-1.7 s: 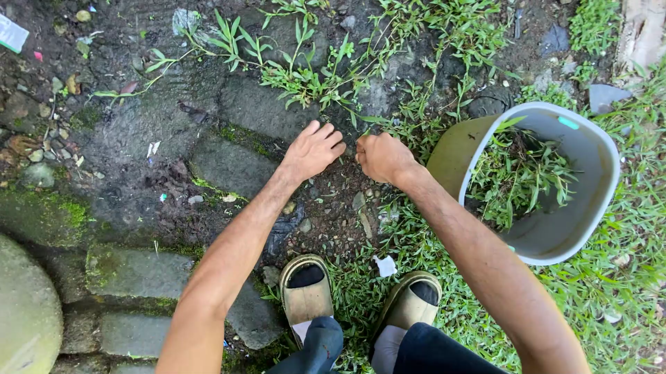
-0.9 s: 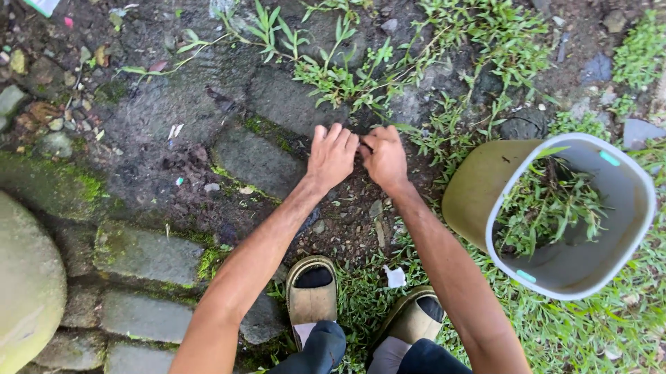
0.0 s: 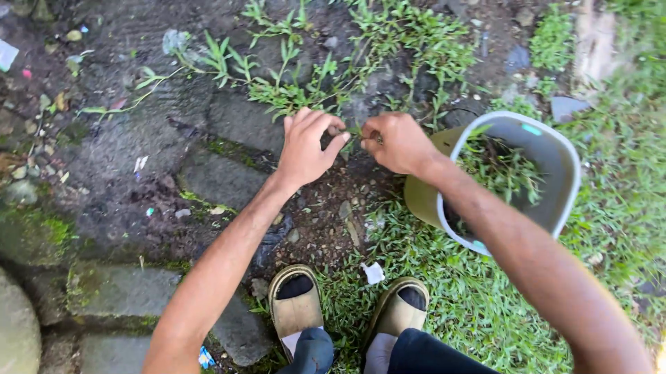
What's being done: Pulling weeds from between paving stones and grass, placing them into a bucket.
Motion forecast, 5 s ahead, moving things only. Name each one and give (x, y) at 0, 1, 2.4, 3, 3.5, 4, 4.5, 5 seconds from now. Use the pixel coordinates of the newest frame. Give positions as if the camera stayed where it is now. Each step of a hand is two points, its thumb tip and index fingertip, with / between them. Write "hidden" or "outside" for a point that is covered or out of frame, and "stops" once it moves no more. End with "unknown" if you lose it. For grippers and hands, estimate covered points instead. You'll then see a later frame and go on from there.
green bucket with grey rim: (495, 185) (499, 199) (553, 102) stops
small tuft of grassy weeds: hidden hidden hidden (395, 159) (413, 165) (427, 183) (534, 171) (618, 61)
left hand: (347, 138)/(340, 131) (443, 201)/(435, 187) (369, 180)/(373, 148) (379, 157)/(380, 154) (409, 154)/(409, 150) (419, 169)/(417, 167) (505, 154)/(514, 136) (539, 104)/(543, 88)
right hand: (366, 145)/(369, 138) (555, 226)/(569, 192) (520, 166)/(516, 154) (404, 179)/(399, 158) (415, 172)/(418, 173) (439, 189)/(433, 189) (536, 183)/(547, 172) (615, 93)/(650, 70)

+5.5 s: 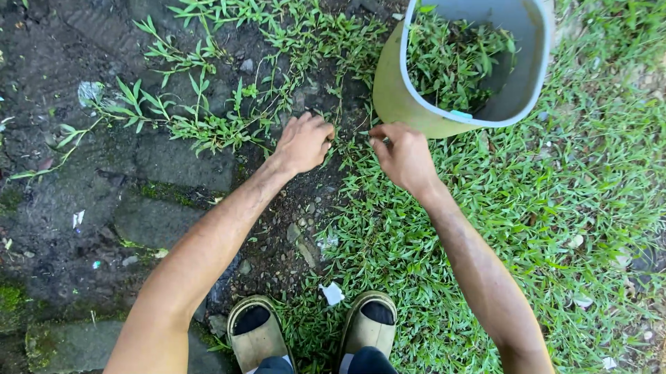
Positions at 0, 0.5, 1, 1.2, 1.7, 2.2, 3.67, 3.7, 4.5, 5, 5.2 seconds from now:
left hand: (326, 146)/(328, 139) (328, 144)/(332, 137) (339, 138)/(336, 133) (335, 140)/(333, 136) (326, 144)/(333, 129) (325, 123)/(325, 116) (323, 137)/(320, 125) (323, 137)/(320, 125) (323, 140)/(319, 127) stops
right hand: (374, 142)/(373, 133) (360, 151)/(361, 143) (359, 149)/(359, 143) (360, 150)/(360, 142) (343, 147)/(345, 144) (349, 141)/(349, 138) (349, 140)/(346, 140) (349, 140)/(344, 141) (349, 135)/(345, 137) (351, 137)/(348, 137) (350, 141)/(347, 138)

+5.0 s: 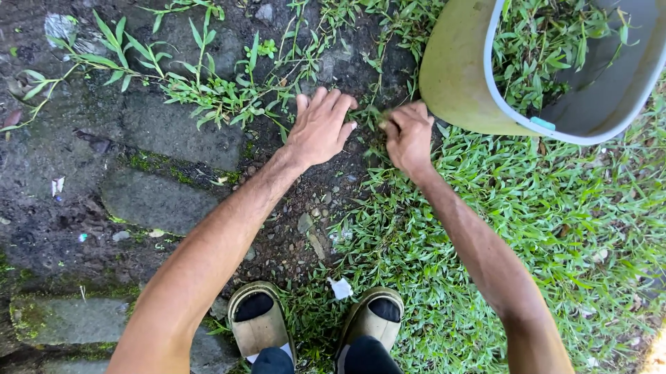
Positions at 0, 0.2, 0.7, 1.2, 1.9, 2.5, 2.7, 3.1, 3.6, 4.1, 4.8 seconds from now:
handful of leafy weeds: (373, 116) (375, 123) (382, 139) (396, 153) (388, 142) (378, 130) (389, 130) (408, 147) stops
left hand: (350, 126)/(350, 108) (352, 125)/(350, 106) (365, 149)/(358, 132) (374, 154)/(376, 152) (369, 133)/(368, 120) (367, 154)/(378, 142) (376, 146)/(378, 137) (372, 144)/(364, 135) (371, 113)/(373, 109) (369, 129)/(380, 122) (381, 143)/(378, 136)
right hand: (387, 121)/(383, 119) (386, 125)/(382, 121) (389, 152)/(395, 137) (405, 163)/(402, 152) (386, 162)/(396, 142) (381, 130)/(387, 126) (393, 129)/(394, 124) (409, 146)/(411, 140) (409, 144)/(410, 140) (403, 147)/(403, 140) (408, 152)/(409, 145)

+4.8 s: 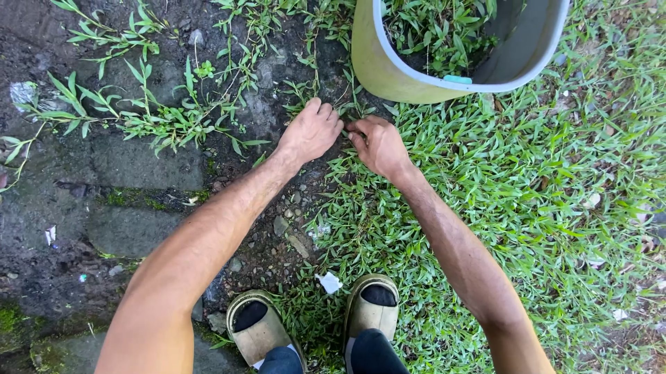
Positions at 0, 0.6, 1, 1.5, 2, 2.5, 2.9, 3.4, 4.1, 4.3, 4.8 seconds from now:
handful of leafy weeds: (349, 131) (362, 130) (361, 130) (359, 130) (394, 101) (537, 110) hidden hidden hidden hidden hidden
left hand: (329, 133)/(326, 127) (329, 133)/(325, 129) (329, 128)/(323, 123) (328, 111)/(323, 108) (388, 63)/(382, 61) (496, 119)/(484, 99) (404, 139)/(406, 104) (343, 165)/(337, 135) (338, 140)/(336, 128) (326, 145)/(325, 136) (310, 165)/(309, 162)
right hand: (352, 136)/(352, 129) (366, 134)/(363, 126) (362, 132)/(361, 125) (359, 134)/(358, 125) (387, 130)/(396, 99) (563, 98)/(564, 86) (474, 166)/(466, 150) (401, 172)/(401, 161) (365, 162)/(363, 155) (358, 152)/(355, 140) (328, 157)/(321, 147)

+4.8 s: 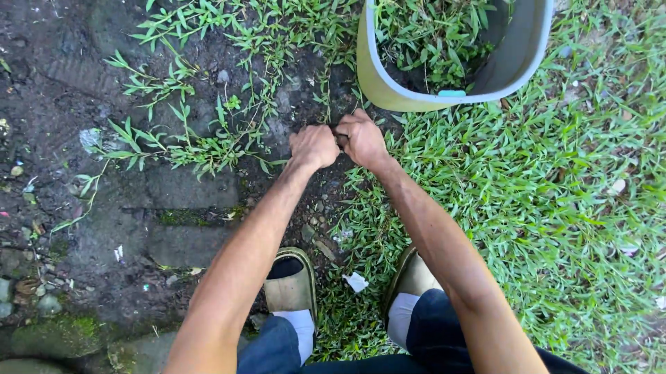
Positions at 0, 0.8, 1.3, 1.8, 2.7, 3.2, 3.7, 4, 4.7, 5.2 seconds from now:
green weed stems with roots: (341, 139) (337, 137) (329, 118) (325, 53) hidden hidden hidden hidden hidden hidden
small clump of green weeds: hidden hidden hidden hidden hidden (360, 99) (360, 99) (360, 99) (343, 81) (423, 28)
left hand: (326, 150)/(326, 149) (329, 142)/(331, 147) (321, 109)/(322, 117) (307, 55)/(297, 56) (309, 135)/(304, 119) (298, 132)/(299, 114) (304, 137)/(300, 117) (306, 135)/(302, 118) (312, 131)/(305, 111) (345, 93)/(341, 79)
right hand: (342, 141)/(336, 132) (342, 137)/(333, 129) (335, 115)/(323, 105) (338, 85)/(343, 67) (370, 121)/(370, 115) (321, 136)/(318, 115) (324, 124)/(324, 118) (326, 124)/(326, 119) (339, 102)/(337, 99) (437, 29)/(431, 20)

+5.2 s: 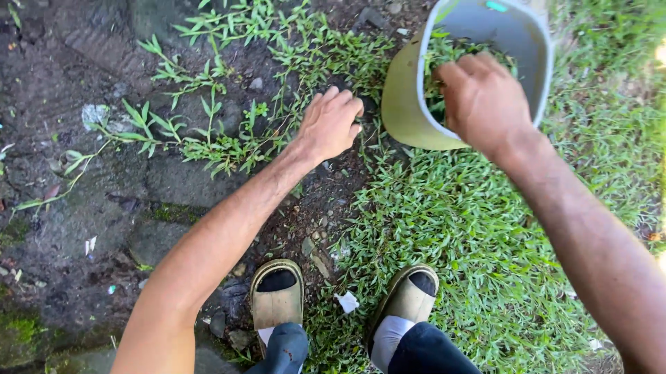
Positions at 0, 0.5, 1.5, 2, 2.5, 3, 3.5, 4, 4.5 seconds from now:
left hand: (358, 130)/(355, 118) (382, 129)/(378, 115) (327, 147)/(331, 133) (330, 147)/(334, 145) (326, 137)/(328, 128) (319, 130)/(319, 125) (320, 131)/(319, 128) (385, 86)/(383, 82) (482, 70)/(507, 58)
right hand: (453, 91)/(449, 83) (450, 103)/(449, 95) (351, 153)/(350, 141) (354, 149)/(357, 144) (353, 142)/(350, 137) (347, 143)/(347, 137) (347, 145)/(348, 139) (430, 103)/(432, 95) (543, 79)/(533, 63)

